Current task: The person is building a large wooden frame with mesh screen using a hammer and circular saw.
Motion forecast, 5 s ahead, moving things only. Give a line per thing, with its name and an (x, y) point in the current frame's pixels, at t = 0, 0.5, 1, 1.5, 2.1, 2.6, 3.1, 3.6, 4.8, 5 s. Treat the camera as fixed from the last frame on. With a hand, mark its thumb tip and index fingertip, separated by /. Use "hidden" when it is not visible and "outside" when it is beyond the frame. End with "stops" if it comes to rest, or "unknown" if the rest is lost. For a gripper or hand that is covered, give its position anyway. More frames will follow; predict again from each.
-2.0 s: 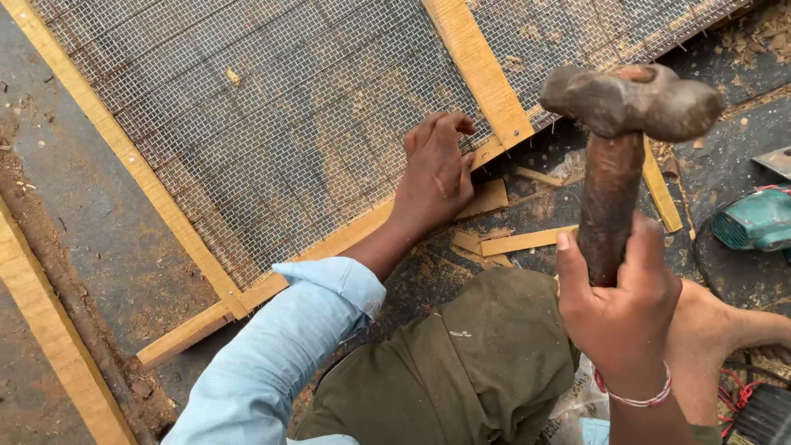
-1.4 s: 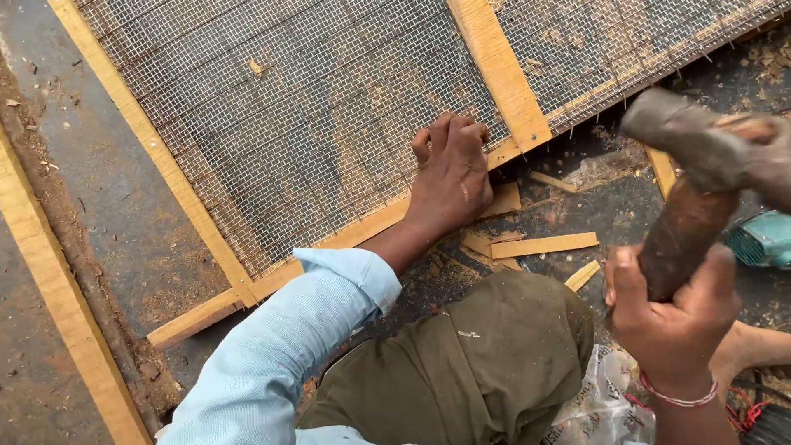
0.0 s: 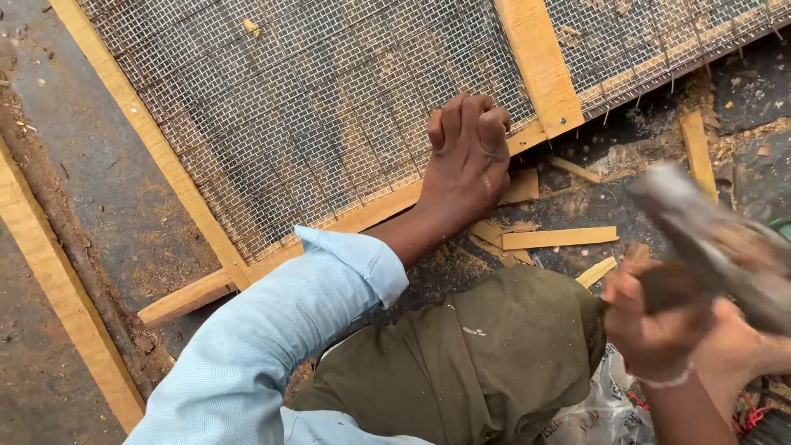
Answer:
ball-peen hammer: (698, 266) (711, 245) (615, 193) (567, 177) (592, 256) (588, 319) (596, 317) (603, 315) (580, 308) (539, 294)
left hand: (488, 139)/(502, 124) (484, 140)/(500, 122) (487, 141)/(498, 118) (485, 134)/(496, 122) (495, 136)/(493, 124) (357, 304)/(362, 297) (361, 315)/(376, 294) (403, 242)/(415, 239) (433, 201)/(443, 195) (429, 204)/(439, 196)
right hand: (617, 275)/(647, 257) (605, 246)/(631, 224) (583, 219)/(610, 206) (559, 212)/(588, 193) (566, 273)/(568, 278) (571, 331)/(566, 337) (582, 330)/(570, 328) (592, 328)/(577, 325) (555, 339)/(554, 343) (512, 335)/(517, 344)

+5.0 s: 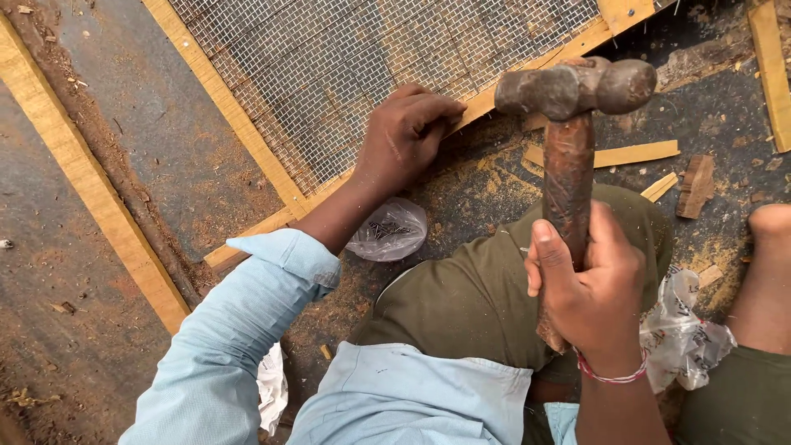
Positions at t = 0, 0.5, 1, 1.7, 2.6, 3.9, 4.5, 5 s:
ball-peen hammer: (567, 179) (522, 161) (579, 153) (517, 179) (546, 182) (582, 233) (590, 229) (539, 235)
left hand: (449, 119)/(458, 108) (447, 115)/(434, 85) (425, 109)/(423, 85) (408, 118)/(411, 88) (405, 122)/(405, 90) (418, 253)/(424, 243) (362, 184)/(367, 181) (363, 188)/(364, 182)
right hand: (542, 223)/(547, 235) (497, 207)/(514, 196) (516, 216)/(530, 214) (488, 219)/(521, 210) (493, 220)/(542, 194) (566, 243)/(557, 234) (576, 241)/(567, 231) (514, 274)/(516, 257)

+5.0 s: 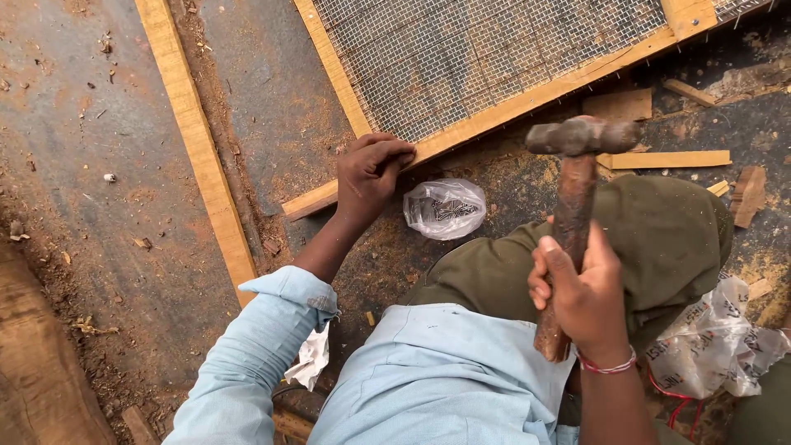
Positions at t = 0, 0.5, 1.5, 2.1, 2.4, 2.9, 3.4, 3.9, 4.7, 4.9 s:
ball-peen hammer: (573, 208) (448, 195) (436, 202) (436, 181) (479, 197) (435, 198) (530, 301) (525, 294) (482, 225) (425, 199)
left hand: (406, 154)/(409, 148) (405, 157)/(388, 146) (397, 163)/(353, 130) (389, 156)/(345, 132) (383, 158)/(350, 130) (381, 158)/(354, 134) (396, 171)/(326, 123) (395, 161)/(371, 126) (340, 130)/(314, 106) (339, 128)/(319, 111)
right hand: (545, 241)/(547, 228) (438, 228)/(455, 194) (435, 230)/(443, 205) (423, 212)/(432, 182) (439, 233)/(463, 206) (429, 230)/(442, 206) (523, 331)/(515, 314) (514, 319)/(505, 307) (448, 260)/(460, 235) (420, 222)/(427, 193)

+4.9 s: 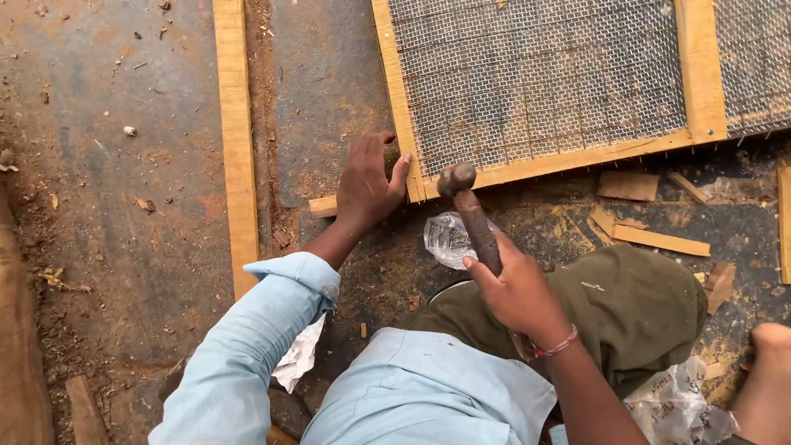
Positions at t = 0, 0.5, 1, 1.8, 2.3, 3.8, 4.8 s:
ball-peen hammer: (478, 235) (530, 279) (523, 258) (546, 262) (567, 256) (603, 170) (590, 288)
left hand: (405, 150)/(389, 129) (402, 153)/(385, 135) (403, 156)/(386, 135) (435, 170)/(400, 116) (439, 177)/(439, 161) (522, 196)/(506, 107) (388, 131)/(372, 109)
right hand: (470, 255)/(480, 229) (532, 282)/(469, 272) (525, 255)/(473, 268) (546, 266)/(499, 251) (537, 264)/(537, 233) (614, 187)/(614, 151) (571, 320)/(573, 304)

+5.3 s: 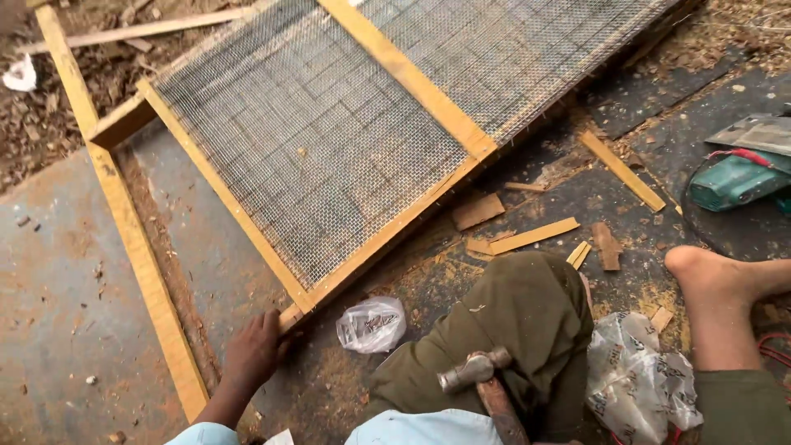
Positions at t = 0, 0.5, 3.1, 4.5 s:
ball-peen hammer: (488, 368) (485, 390) stops
wooden frame with mesh screen: (402, 93) (404, 68) (458, 43) (508, 68)
left hand: (300, 338)/(272, 311) (293, 325)/(274, 307) (329, 303)/(379, 311) (379, 168)/(414, 149)

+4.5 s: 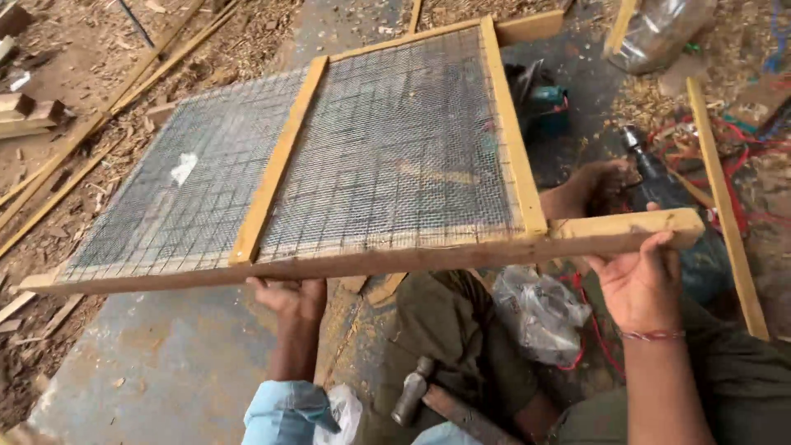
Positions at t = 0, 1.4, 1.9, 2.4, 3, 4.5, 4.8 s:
wooden frame with mesh screen: (303, 163) (235, 237) (173, 282) (191, 291) stops
long thin wooden strip: (415, 15) (415, 15) (415, 15) (415, 15) (361, 36) hidden (388, 219)
left hand: (247, 281)/(271, 252) (225, 433)/(231, 392) unknown
right hand: (677, 239)/(655, 203) (627, 97)/(590, 105) (444, 90)/(430, 107) (456, 142)/(457, 148) (376, 122)/(376, 99) unknown

